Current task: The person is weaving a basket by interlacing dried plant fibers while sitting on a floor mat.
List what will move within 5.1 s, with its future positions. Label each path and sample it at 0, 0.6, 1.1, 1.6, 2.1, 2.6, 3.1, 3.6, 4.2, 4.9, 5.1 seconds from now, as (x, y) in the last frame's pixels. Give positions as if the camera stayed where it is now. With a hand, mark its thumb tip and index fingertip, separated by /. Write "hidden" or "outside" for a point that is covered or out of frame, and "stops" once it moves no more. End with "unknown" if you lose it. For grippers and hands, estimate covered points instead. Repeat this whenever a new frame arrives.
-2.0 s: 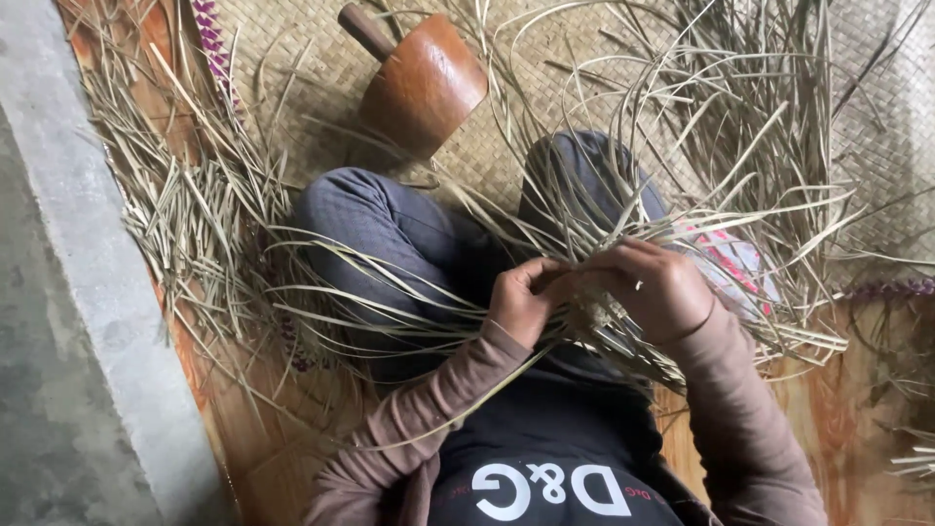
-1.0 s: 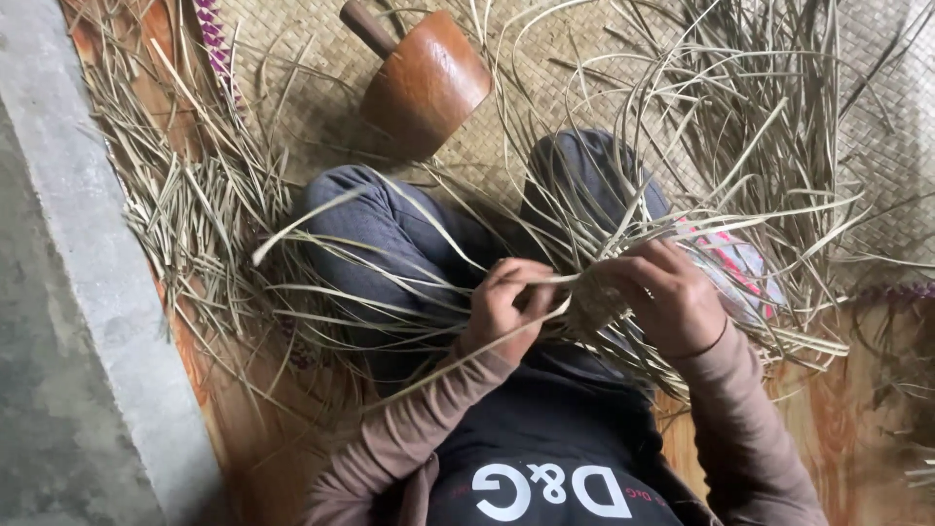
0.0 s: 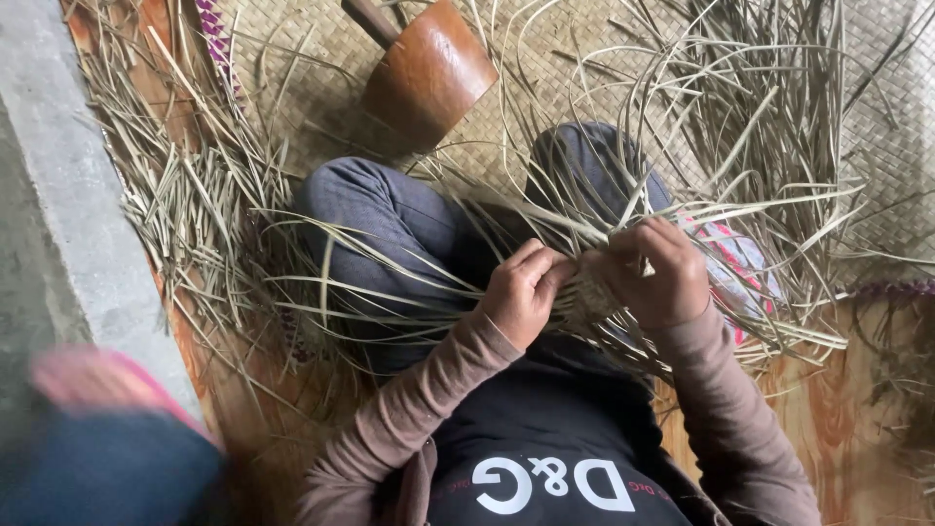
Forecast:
small woven basket with loose fiber ends: (599, 289) (599, 297) (617, 282) (628, 289) (623, 287) (615, 302) (620, 299) (607, 309) (593, 311) (600, 311) (604, 305)
left hand: (570, 264)/(571, 272) (566, 272)/(574, 277) (575, 278)/(581, 278) (586, 284)/(579, 286) (586, 295)/(587, 301) (588, 292)/(587, 297) (583, 284)/(574, 294) (567, 297)/(569, 286) (561, 281)/(559, 288) (563, 299)/(558, 278) (557, 289)/(562, 288)
right hand: (588, 254)/(612, 253) (580, 265)/(590, 255) (585, 312)/(587, 300) (849, 413)/(817, 428) (615, 313)/(616, 305) (630, 286)/(613, 294) (891, 220)/(875, 227) (606, 282)/(599, 275) (568, 270)/(563, 268) (565, 275)/(559, 259) (588, 271)/(585, 262)

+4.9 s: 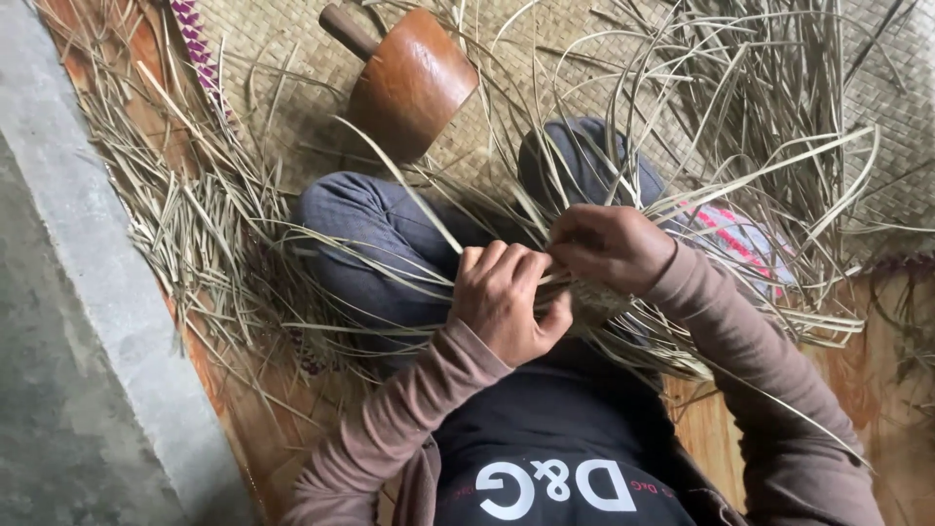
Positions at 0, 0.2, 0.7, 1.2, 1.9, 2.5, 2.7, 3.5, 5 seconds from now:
small woven basket with loose fiber ends: (596, 295) (600, 288) (610, 266) (612, 277) (604, 290) (590, 255) (585, 260) (564, 265) (539, 289)
left hand: (557, 287)/(549, 266) (550, 278)/(555, 275) (557, 271)/(559, 273) (559, 283)/(555, 287) (569, 291)/(561, 297) (554, 277)/(544, 278) (569, 288)/(552, 276) (557, 293)/(543, 271) (498, 276)/(491, 251)
right hand: (558, 262)/(551, 246) (580, 256)/(577, 247) (579, 326)/(575, 313) (671, 396)/(656, 371) (597, 387)/(619, 340) (574, 359)/(606, 280) (568, 336)/(591, 277) (610, 299)/(636, 245) (586, 371)/(605, 327)

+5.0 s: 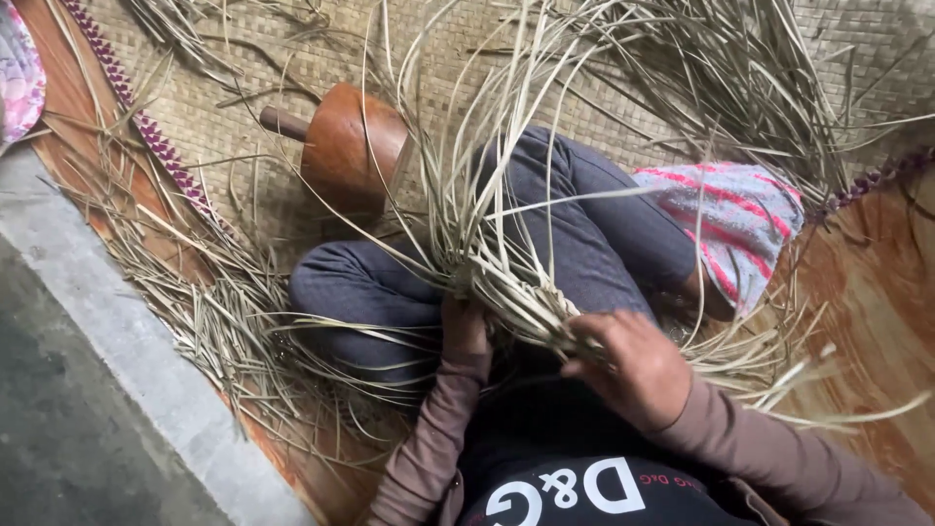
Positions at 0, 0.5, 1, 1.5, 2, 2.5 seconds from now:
small woven basket with loose fiber ends: (514, 295) (507, 275) (504, 273) (494, 269) (499, 339) (463, 336)
left hand: (485, 289)/(474, 267) (504, 306)/(484, 277) (511, 305)/(489, 278) (498, 300)/(475, 272) (458, 345)/(454, 312) (427, 355)/(440, 329)
right hand: (563, 369)/(567, 322) (580, 272)/(565, 250) (594, 248)/(570, 235) (597, 244)/(579, 239) (575, 397)/(546, 347) (551, 419)/(519, 370)

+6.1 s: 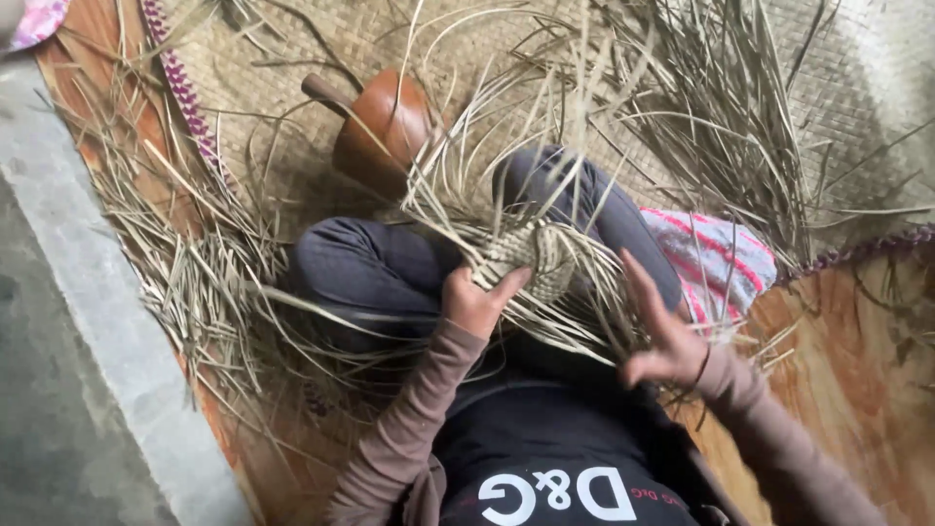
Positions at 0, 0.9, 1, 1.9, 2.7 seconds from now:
small woven basket with loose fiber ends: (526, 259) (561, 278) (560, 275) (551, 266) (563, 279)
left hand: (529, 277)/(508, 266) (566, 292)/(532, 276) (565, 288)/(533, 270) (492, 275)/(490, 264) (490, 372)/(493, 361)
right hand: (636, 386)/(617, 257) (605, 360)/(620, 291) (564, 343)/(565, 301) (554, 316)/(552, 291) (556, 334)/(596, 268)

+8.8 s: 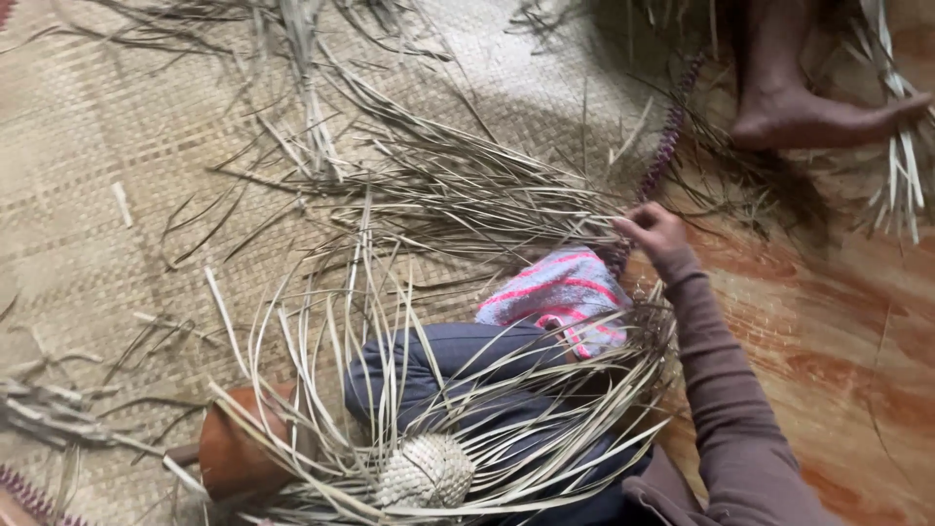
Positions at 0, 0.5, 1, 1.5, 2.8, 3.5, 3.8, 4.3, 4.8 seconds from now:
small woven basket with loose fiber ends: (425, 473) (425, 473) (425, 473) (425, 473) (425, 473) (400, 443) (415, 438) (413, 453) (415, 455)
single long dried fiber strip: (602, 219) (653, 386) outside outside outside outside outside outside outside
right hand: (613, 225)/(625, 224) (727, 503)/(712, 488) outside outside (374, 496)/(374, 504) (340, 515)/(336, 503) (355, 515)/(351, 506) outside/(344, 523) outside/(350, 523)

